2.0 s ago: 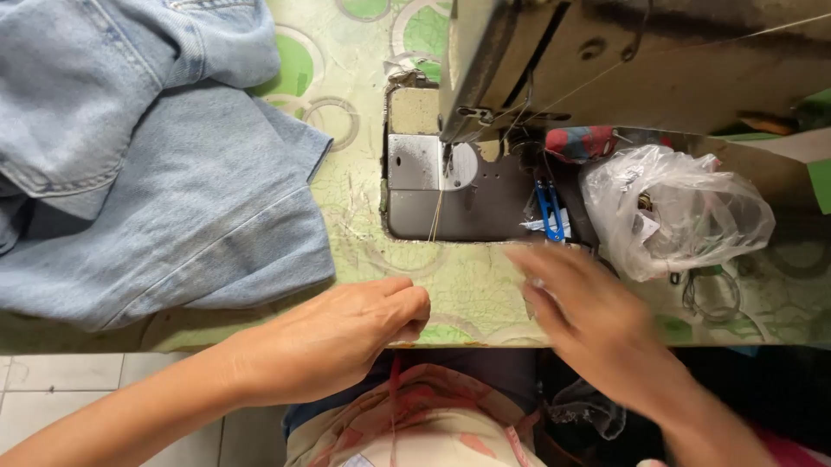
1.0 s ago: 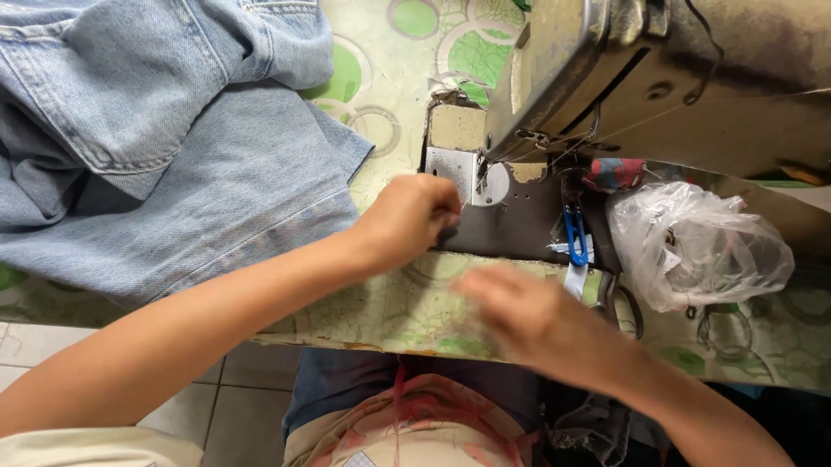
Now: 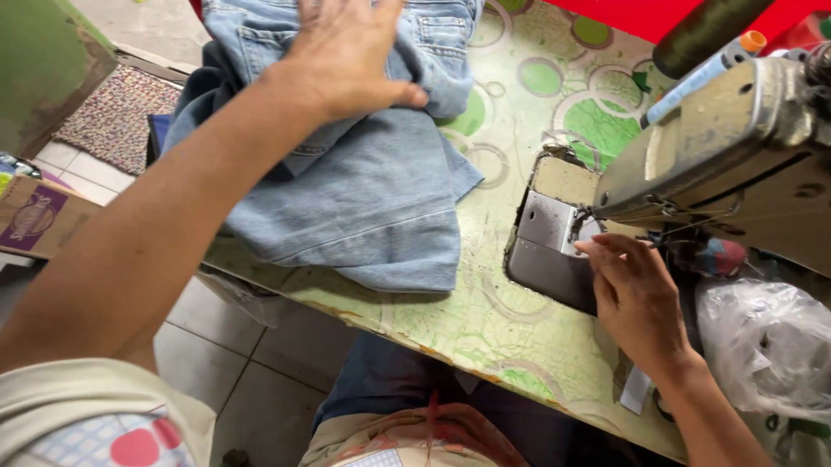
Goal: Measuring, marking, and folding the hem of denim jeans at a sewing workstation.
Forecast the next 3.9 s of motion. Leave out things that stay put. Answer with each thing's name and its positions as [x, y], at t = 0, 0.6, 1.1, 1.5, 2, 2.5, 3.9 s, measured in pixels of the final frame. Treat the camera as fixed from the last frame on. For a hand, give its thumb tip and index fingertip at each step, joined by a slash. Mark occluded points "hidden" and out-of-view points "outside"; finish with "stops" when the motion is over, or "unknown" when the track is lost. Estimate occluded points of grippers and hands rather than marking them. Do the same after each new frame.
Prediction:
light blue denim jeans: [331, 149] [331, 115] [368, 163] [372, 170] [349, 158] [366, 168] [326, 147]
left hand: [429, 103]/[404, 13] [270, 16]/outside outside [354, 65]/outside [457, 244]/[494, 224] [327, 165]/[379, 125] [320, 226]/[331, 176]
right hand: [601, 264]/[580, 246] [446, 236]/[409, 187] [492, 354]/[482, 356] [570, 324]/[565, 291] [520, 314]/[528, 277] [495, 300]/[484, 293] [480, 250]/[472, 220]

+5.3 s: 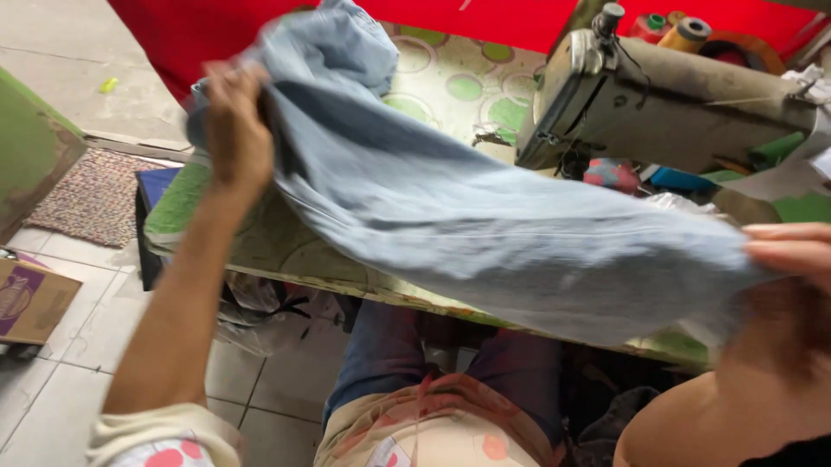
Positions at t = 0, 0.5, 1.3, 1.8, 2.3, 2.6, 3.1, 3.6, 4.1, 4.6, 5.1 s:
light blue denim jeans: [415, 195] [372, 161] [367, 159] [384, 165] [374, 167] [375, 173] [376, 170] [379, 165] [385, 153] [352, 143] [374, 145]
left hand: [242, 100]/[262, 72] [350, 73]/[358, 56] [353, 179]/[341, 173] [348, 124]/[369, 132] [346, 161]/[307, 153] [347, 167]/[310, 128] [408, 243]/[394, 201] [367, 274]/[401, 253] [367, 199]/[383, 189] [279, 70]/[264, 39] [410, 300]/[429, 285]
right hand: [772, 276]/[749, 255] [442, 331]/[434, 294] [422, 176]/[443, 148] [445, 122]/[455, 120] [459, 116]/[475, 120] [442, 152]/[451, 148] [403, 181]/[401, 151] [437, 162]/[428, 156] [454, 135]/[452, 121] [362, 238]/[345, 204] [379, 163]/[387, 176]

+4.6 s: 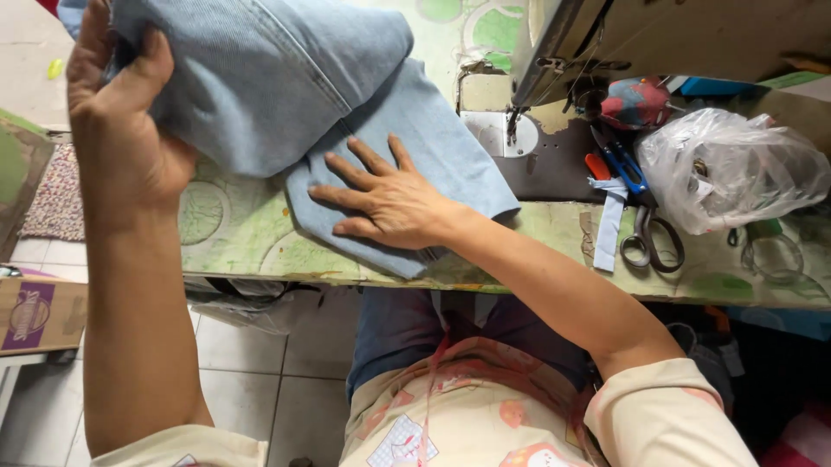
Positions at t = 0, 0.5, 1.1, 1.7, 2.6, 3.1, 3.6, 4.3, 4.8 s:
light blue denim jeans: [305, 110] [332, 107] [339, 110] [353, 120] [408, 135] stops
clear plastic bag: [730, 169] [730, 169] [730, 169] [730, 169] [730, 169] [730, 169] [706, 162] [728, 142] [713, 155]
left hand: [166, 39]/outside [398, 302]/[418, 279] [458, 359]/[469, 275] [439, 220]/[444, 173] [430, 198]/[422, 141] [434, 198]/[428, 139] [437, 198]/[429, 142] [710, 186]/outside [718, 212]/[703, 187]
right hand: [336, 229]/[310, 190] [342, 129]/[357, 141] [422, 146]/[384, 128] [459, 243]/[448, 205] [803, 245]/[800, 227] outside [703, 229]/[704, 223] [706, 236]/[695, 230] [722, 236]/[743, 220]

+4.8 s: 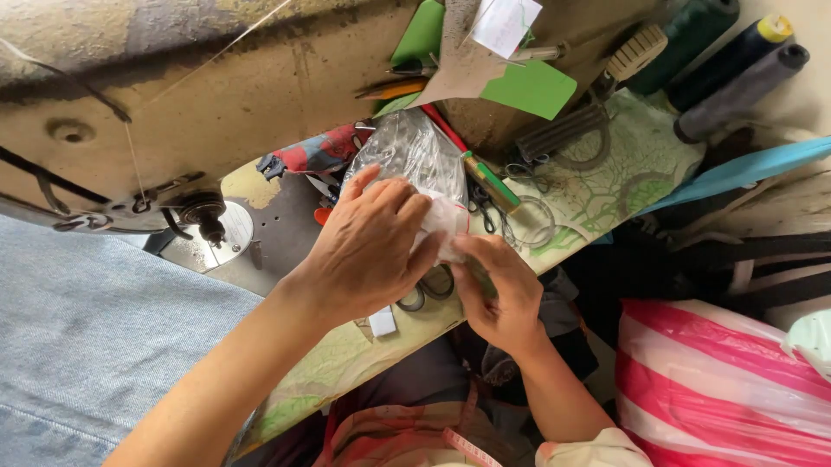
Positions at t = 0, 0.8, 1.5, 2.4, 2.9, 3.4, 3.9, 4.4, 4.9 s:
clear plastic bag: [415, 175] [412, 195] [410, 184] [412, 176] [401, 181] [399, 180] [404, 185] [405, 194] [405, 194]
clear ballpoint pen: [535, 53] [535, 53] [535, 53] [535, 53] [526, 55] [573, 51] [654, 222] [537, 229] [573, 311]
light blue fabric strip: [382, 320] [382, 320] [382, 320] [382, 320] [382, 320] [382, 320] [382, 320] [382, 320] [363, 287]
left hand: [441, 242]/[424, 212] [373, 194]/[400, 177] [430, 283]/[415, 225] [407, 211]/[413, 189] [405, 235]/[413, 232] [403, 225]/[409, 233] [379, 213]/[378, 183] [376, 317]/[370, 295] [433, 392]/[396, 329]
right hand: [457, 261]/[459, 247] [491, 241]/[501, 213] [490, 241]/[495, 218] [484, 242]/[481, 227] [527, 81]/[532, 68] [629, 48]/[629, 50] [684, 231]/[695, 228] [503, 249]/[506, 245] [511, 289]/[486, 279]

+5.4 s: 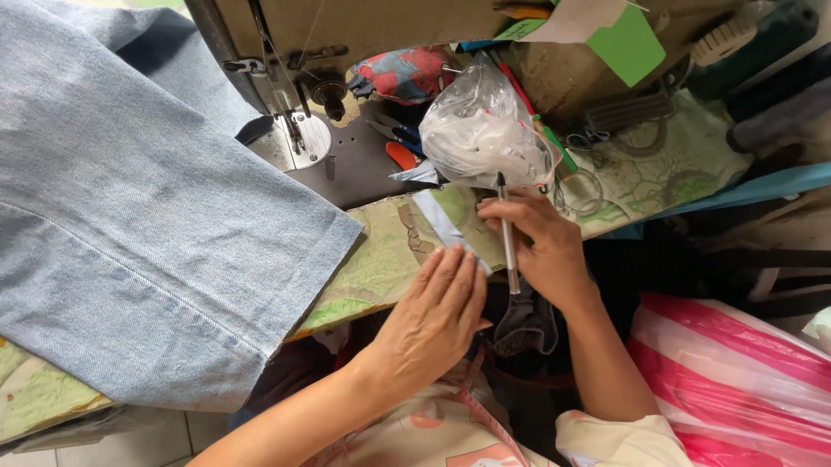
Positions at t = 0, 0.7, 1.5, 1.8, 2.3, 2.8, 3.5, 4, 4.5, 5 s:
clear ballpoint pen: [508, 236] [543, 197] [521, 208] [520, 213] [523, 211] stops
light blue fabric strip: [445, 228] [466, 235] [463, 231] stops
left hand: [495, 319]/[485, 268] [495, 300]/[468, 232] [483, 297]/[465, 236] [481, 303]/[466, 233] stops
right hand: [493, 226]/[485, 214] [472, 191]/[463, 186] [453, 211]/[450, 212] [452, 214]/[449, 212] [454, 212]/[450, 214] [454, 209]/[453, 208] [459, 216]/[455, 215] stops

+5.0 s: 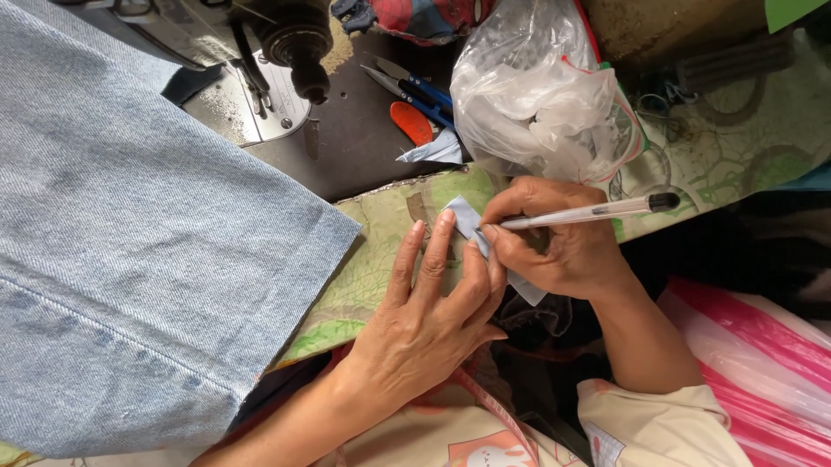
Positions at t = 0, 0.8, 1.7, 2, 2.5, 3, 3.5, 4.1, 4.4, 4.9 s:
clear ballpoint pen: [578, 214] [587, 209] [581, 221] [585, 216] [583, 218] [583, 217] [583, 212] [629, 226] [623, 227] [609, 236]
left hand: [503, 329]/[498, 247] [504, 326]/[502, 249] [505, 330]/[498, 251] [506, 329]/[501, 250] [507, 328]/[500, 251] [503, 327]/[500, 249] [502, 327]/[502, 249] [498, 328]/[504, 253] [500, 310]/[498, 258] [505, 321]/[499, 260]
right hand: [493, 226]/[487, 226] [496, 230]/[492, 232] [497, 225]/[491, 228] [497, 236]/[493, 242] [499, 240]/[496, 246] [500, 231]/[495, 238] [501, 229]/[495, 236] [520, 238]/[521, 241] [525, 236]/[519, 233] [517, 243]/[512, 247]

